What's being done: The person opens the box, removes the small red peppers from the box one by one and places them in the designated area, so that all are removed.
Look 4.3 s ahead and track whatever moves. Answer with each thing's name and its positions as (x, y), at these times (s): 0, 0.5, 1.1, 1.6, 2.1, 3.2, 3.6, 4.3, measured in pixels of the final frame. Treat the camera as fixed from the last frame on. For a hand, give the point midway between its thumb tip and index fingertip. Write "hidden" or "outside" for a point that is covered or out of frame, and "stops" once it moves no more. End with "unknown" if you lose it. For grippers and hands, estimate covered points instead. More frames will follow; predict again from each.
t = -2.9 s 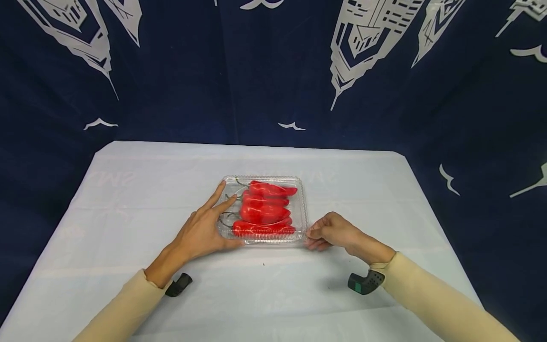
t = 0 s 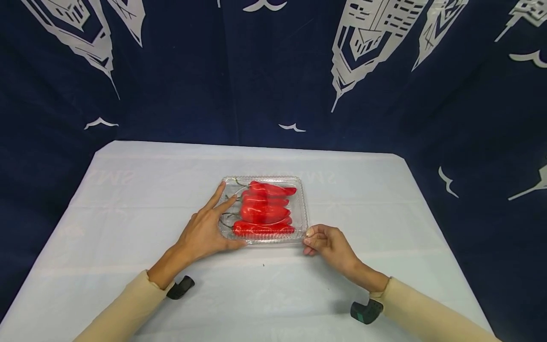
left hand: (247, 219) (245, 219) (247, 218) (248, 218) (248, 219) (238, 216) (234, 219) (230, 223)

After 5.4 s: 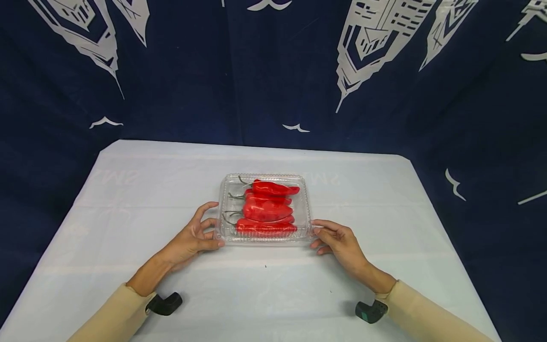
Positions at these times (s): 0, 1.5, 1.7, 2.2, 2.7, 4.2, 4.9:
left hand: (227, 223) (230, 226) (229, 229) (228, 233) (229, 234) (230, 225) (232, 229)

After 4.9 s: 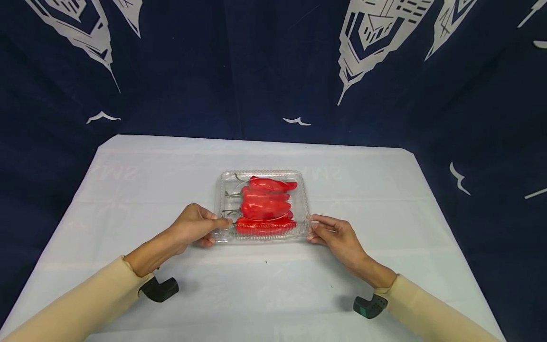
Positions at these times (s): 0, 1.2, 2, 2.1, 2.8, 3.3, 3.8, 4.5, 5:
clear plastic clamshell box: (262, 206) (261, 207) (262, 205) (261, 205) (261, 205) (262, 202) (262, 192) (262, 195) (263, 198)
left hand: (231, 225) (226, 237) (225, 237) (225, 237) (223, 230) (215, 219) (218, 227) (221, 230) (221, 234)

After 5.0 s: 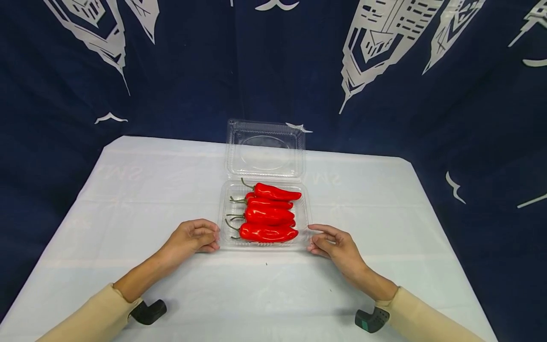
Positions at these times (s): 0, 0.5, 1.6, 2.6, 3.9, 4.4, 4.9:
left hand: (224, 234) (224, 235) (223, 238) (229, 217) (232, 222) unknown
right hand: (316, 234) (316, 234) (316, 236) (328, 209) (283, 193) (270, 194) (267, 200)

